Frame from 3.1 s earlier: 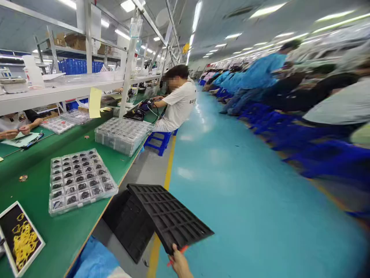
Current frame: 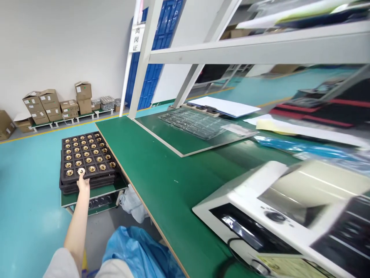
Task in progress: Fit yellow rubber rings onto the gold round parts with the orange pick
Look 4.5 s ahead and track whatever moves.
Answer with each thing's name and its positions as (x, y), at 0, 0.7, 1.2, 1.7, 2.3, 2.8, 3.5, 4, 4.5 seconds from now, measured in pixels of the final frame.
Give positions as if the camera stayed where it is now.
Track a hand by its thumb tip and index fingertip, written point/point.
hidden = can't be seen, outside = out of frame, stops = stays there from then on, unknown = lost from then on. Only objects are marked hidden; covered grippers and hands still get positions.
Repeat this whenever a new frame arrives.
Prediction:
black tray of gold round parts: hidden (87, 182) (69, 181) (91, 152) (142, 148) (157, 140) stops
orange pick: hidden (129, 199) (109, 186) (145, 185) (192, 208) outside hidden hidden hidden

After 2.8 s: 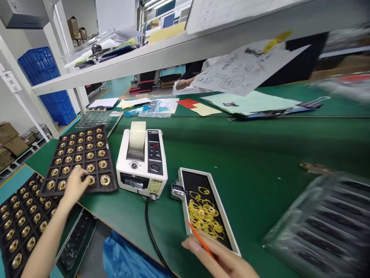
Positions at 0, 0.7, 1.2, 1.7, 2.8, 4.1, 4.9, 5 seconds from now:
orange pick: (166, 204) outside (311, 219) (302, 243) (320, 255) outside (261, 225) (268, 230)
gold round watch case: (88, 181) (228, 215) (223, 188) (224, 188) (231, 201) (224, 209) (236, 213) (236, 211)
left hand: (86, 176)/(84, 173) (229, 206)/(206, 205) (231, 188)/(219, 176) (227, 187)/(218, 177) (241, 201)/(229, 192) (249, 218)/(229, 207) (241, 222)/(247, 206) (239, 220)/(241, 204)

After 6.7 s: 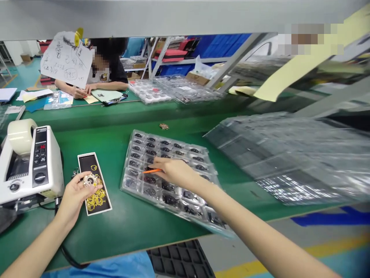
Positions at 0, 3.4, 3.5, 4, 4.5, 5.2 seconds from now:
orange pick: (153, 171) (119, 180) (122, 177) (118, 179) stops
gold round watch case: (91, 181) (92, 179) (94, 179) (97, 180) stops
round metal case back: (150, 167) (100, 174) (101, 175) (99, 177) (99, 180) (99, 183)
left hand: (97, 184)/(90, 173) (91, 181)/(86, 168) (94, 181)/(90, 169) (101, 186)/(97, 171) (102, 188)/(99, 174) (103, 190)/(100, 175)
right hand: (156, 169)/(152, 171) (102, 172)/(101, 173) (104, 172)/(104, 175) (101, 179)/(102, 186) stops

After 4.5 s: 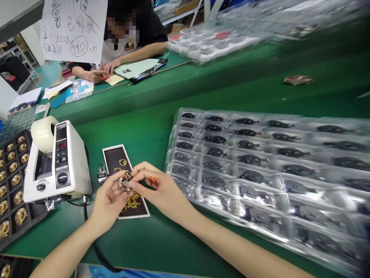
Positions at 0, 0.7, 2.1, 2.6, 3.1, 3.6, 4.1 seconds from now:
orange pick: (153, 181) (150, 179) (153, 238) (145, 206) (146, 210) (145, 207) (157, 224)
gold round watch case: (126, 182) (126, 184) (125, 198) (127, 196) (127, 197) (127, 197) (125, 200)
round metal case back: (127, 181) (128, 185) (125, 198) hidden hidden hidden hidden
left hand: (131, 193)/(127, 173) (133, 194)/(129, 173) (133, 193)/(119, 193) (133, 195)/(129, 183) (128, 196)/(131, 185) (130, 196)/(127, 186) (130, 200)/(122, 197)
right hand: (128, 180)/(131, 190) (130, 180)/(133, 191) (133, 212)/(124, 214) (133, 191)/(125, 192) (132, 196)/(126, 194) (130, 191)/(127, 195) (130, 197)/(129, 203)

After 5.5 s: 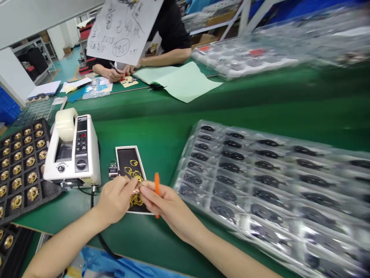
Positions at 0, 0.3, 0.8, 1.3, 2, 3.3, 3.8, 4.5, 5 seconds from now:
orange pick: (157, 195) (185, 185) (176, 188) (160, 178) (156, 183) (180, 214) (144, 135) (190, 150) (211, 181)
gold round watch case: (138, 187) (147, 177) (143, 181) (145, 185) (144, 190) (155, 249) (166, 184) (176, 124) (176, 124)
gold round watch case: hidden hidden hidden hidden hidden hidden (44, 170) (41, 168) (135, 205)
round metal case back: hidden (147, 177) (142, 181) (144, 185) (144, 190) (156, 250) (166, 184) (176, 124) (176, 124)
piece of clear tape: hidden hidden (69, 191) (103, 182) (139, 188) hidden hidden hidden hidden
left hand: (132, 187)/(141, 181) (126, 198)/(129, 187) (62, 189)/(66, 199) (94, 184)/(95, 197) (137, 189)/(130, 199) (174, 265)/(185, 225) (37, 167)/(37, 167) (43, 165)/(43, 168) (136, 198)/(128, 200)
right hand: (139, 184)/(148, 203) (154, 183)/(155, 191) (149, 185)/(148, 195) (150, 184)/(146, 191) (150, 189)/(146, 198) (162, 232)/(153, 236) (148, 136)/(148, 140) (177, 147)/(176, 157) (194, 164)/(166, 178)

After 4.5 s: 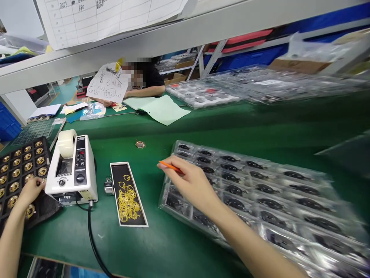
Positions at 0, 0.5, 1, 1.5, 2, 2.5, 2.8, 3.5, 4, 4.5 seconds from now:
orange pick: (171, 166) (186, 191) (164, 202) (162, 208) (166, 222) (163, 228) (166, 210) (167, 220) (181, 202) (177, 202)
gold round watch case: (40, 183) (130, 215) (121, 192) (122, 192) (122, 193) (124, 193) (127, 196) (128, 200) stops
left hand: (43, 180)/(42, 183) (130, 208)/(123, 211) (123, 191)/(123, 183) (123, 194)/(123, 183) (122, 194)/(123, 184) (125, 194)/(124, 183) (129, 199)/(128, 186) (131, 201)/(129, 191) (135, 207)/(132, 196) (136, 212)/(131, 195)
right hand: (160, 164)/(161, 172) (172, 176)/(155, 191) (145, 197)/(138, 201) (142, 202)/(136, 206) (143, 213)/(135, 217) (142, 215)/(133, 217) (144, 200)/(137, 198) (146, 205)/(136, 203) (158, 191)/(148, 193) (155, 192)/(147, 196)

